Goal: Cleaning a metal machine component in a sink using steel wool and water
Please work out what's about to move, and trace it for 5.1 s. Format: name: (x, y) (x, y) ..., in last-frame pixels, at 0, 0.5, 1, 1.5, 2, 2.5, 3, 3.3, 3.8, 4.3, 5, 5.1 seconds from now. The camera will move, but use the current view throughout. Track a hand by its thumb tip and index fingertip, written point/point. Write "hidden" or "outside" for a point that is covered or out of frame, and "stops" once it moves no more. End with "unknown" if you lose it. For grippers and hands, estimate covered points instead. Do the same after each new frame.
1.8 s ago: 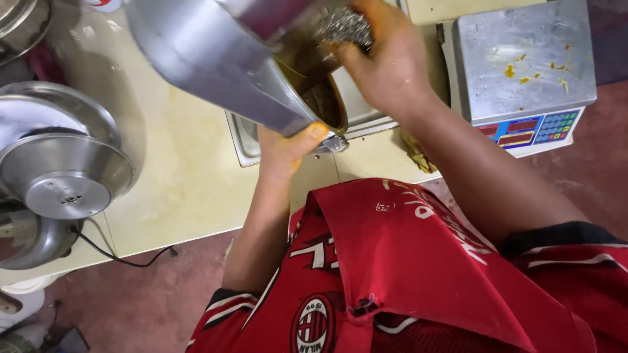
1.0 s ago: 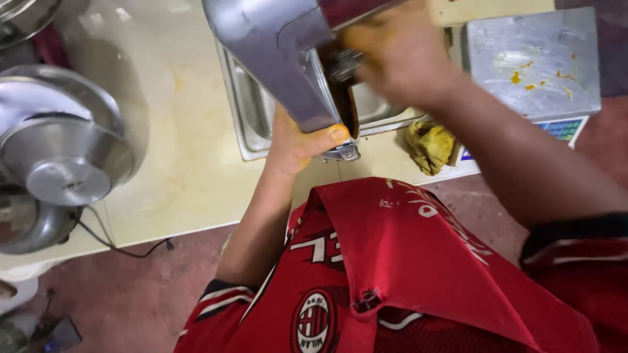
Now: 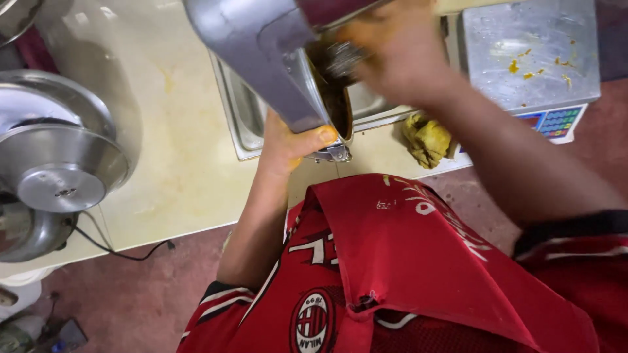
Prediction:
steel wool scrubber: (342, 59) (399, 18) (329, 74) (343, 68) (336, 75) (336, 71) (343, 70) (337, 80) (337, 77) (336, 75) (348, 78) (345, 77)
left hand: (333, 130)/(327, 90) (306, 131)/(296, 88) (331, 128)/(296, 71) (325, 135)/(306, 102) (327, 137)/(320, 93) (332, 140)/(323, 93) (321, 144)/(318, 91) (327, 142)/(320, 93) (318, 147)/(316, 104) (334, 154)/(327, 103) (338, 156)/(326, 93) (333, 155)/(327, 99)
right hand: (361, 59)/(344, 40) (396, 26)/(380, 13) (352, 73)/(329, 47) (357, 76)/(334, 49) (353, 75)/(334, 54) (346, 72)/(333, 51) (357, 72)/(332, 52) (353, 77)/(332, 62) (381, 42)/(381, 29) (353, 65)/(335, 43) (359, 70)/(343, 58) (359, 72)/(348, 55)

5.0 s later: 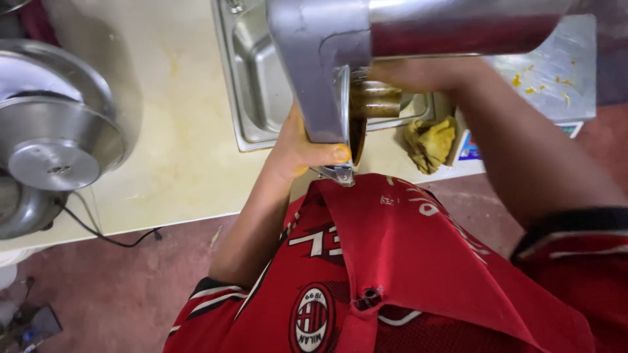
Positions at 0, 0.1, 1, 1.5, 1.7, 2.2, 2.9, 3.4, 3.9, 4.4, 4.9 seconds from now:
steel wool scrubber: (359, 76) (356, 74) (377, 58) (365, 72) (377, 68) (382, 66) (364, 55) (352, 47) (389, 32) (359, 50) (372, 40)
left hand: (347, 151)/(339, 87) (342, 150)/(339, 94) (331, 148)/(333, 99) (335, 143)/(333, 90) (328, 144)/(323, 92) (329, 146)/(317, 83) (309, 151)/(316, 112) (324, 142)/(327, 94) (307, 116)/(311, 86) (316, 92)/(313, 81) (323, 101)/(312, 66)
right hand: (372, 68)/(356, 55) (371, 70)/(360, 53) (375, 64)/(354, 49) (375, 77)/(351, 62) (379, 75)/(354, 72) (376, 77)/(358, 62) (394, 49)/(367, 44) (351, 52)/(338, 38) (382, 33)/(402, 17) (369, 59)/(362, 32) (381, 57)/(378, 27)

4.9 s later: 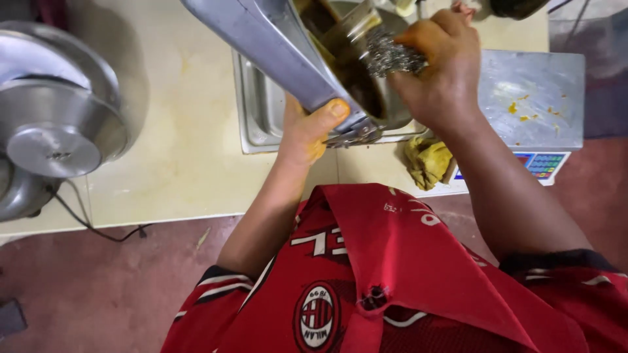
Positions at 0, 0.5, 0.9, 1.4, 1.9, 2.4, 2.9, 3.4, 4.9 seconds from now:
steel wool scrubber: (392, 55) (359, 80) (358, 52) (410, 27) (436, 24) (381, 67) (390, 81) (432, 48) (433, 53)
left hand: (345, 105)/(335, 72) (328, 95)/(317, 70) (343, 110)/(324, 72) (349, 118)/(334, 84) (347, 123)/(339, 85) (356, 125)/(333, 71) (359, 135)/(338, 71) (324, 117)/(328, 93) (285, 82)/(318, 57)
right hand: (399, 72)/(400, 43) (379, 89)/(362, 63) (368, 60)/(367, 31) (409, 40)/(403, 29) (438, 36)/(419, 22) (400, 71)/(382, 54) (407, 81)/(391, 64) (442, 57)/(423, 33) (390, 70)/(396, 50)

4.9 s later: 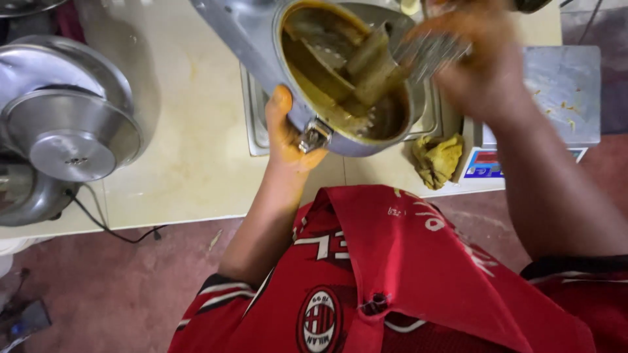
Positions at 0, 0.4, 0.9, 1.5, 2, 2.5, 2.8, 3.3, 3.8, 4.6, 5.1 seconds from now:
steel wool scrubber: (434, 54) (411, 67) (410, 57) (343, 101) (354, 105) (348, 101) (361, 111) (355, 131) (341, 125) (353, 124) (371, 131)
left hand: (285, 89)/(317, 62) (260, 84)/(309, 47) (326, 112)/(323, 79) (319, 116)/(301, 68) (319, 119)/(303, 76) (326, 119)/(300, 74) (322, 121)/(301, 89) (319, 127)/(299, 98) (328, 141)/(305, 101) (343, 150)/(308, 100) (370, 152)/(324, 104)
right hand: (391, 72)/(395, 52) (420, 75)/(394, 48) (412, 49)/(405, 36) (354, 98)/(341, 84) (366, 106)/(343, 93) (356, 109)/(349, 94) (374, 114)/(350, 100) (366, 131)/(345, 116) (352, 131)/(348, 118) (355, 131)/(350, 112) (373, 136)/(371, 122)

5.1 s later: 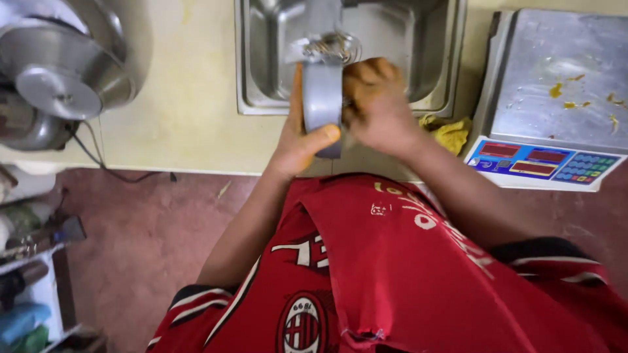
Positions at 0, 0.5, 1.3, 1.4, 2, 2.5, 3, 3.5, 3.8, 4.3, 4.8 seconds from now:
steel wool scrubber: (347, 103) (354, 90) (359, 93) (359, 92) (370, 94) (332, 92) (333, 98) (333, 104) (328, 98) (343, 93) hidden
left hand: (337, 127)/(302, 66) (326, 116)/(297, 56) (325, 117)/(295, 54) (328, 120)/(298, 57) (311, 102)/(287, 57) (312, 92)/(287, 46) (308, 92)/(289, 50) (310, 94)/(286, 48) (312, 93)/(292, 48) (309, 87)/(286, 44) (306, 82)/(295, 48)
right hand: (350, 109)/(348, 93) (362, 94)/(355, 75) (362, 98)/(353, 82) (361, 99)/(354, 84) (378, 95)/(367, 78) (335, 95)/(324, 79) (318, 95)/(312, 84) (340, 101)/(330, 88) (331, 102)/(327, 94) (360, 90)/(342, 73) (323, 90)/(315, 76)

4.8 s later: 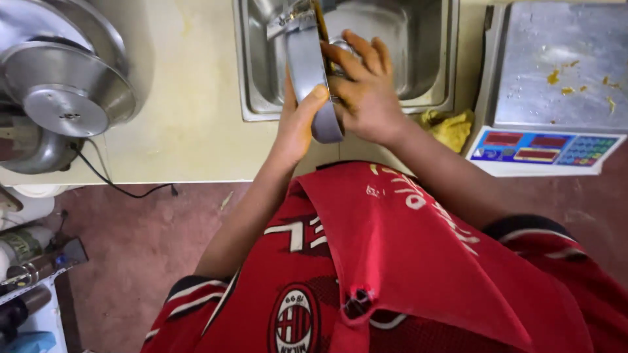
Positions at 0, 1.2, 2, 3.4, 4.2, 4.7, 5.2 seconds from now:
steel wool scrubber: hidden (357, 30) hidden (409, 33) hidden hidden hidden
left hand: (324, 91)/(309, 59) outside/(323, 17) outside outside (340, 5)/outside (335, 5)/outside (339, 15)/outside
right hand: (339, 98)/(330, 85) (355, 40)/(352, 30) (344, 37)/(340, 11) (405, 37)/(404, 34) outside outside outside

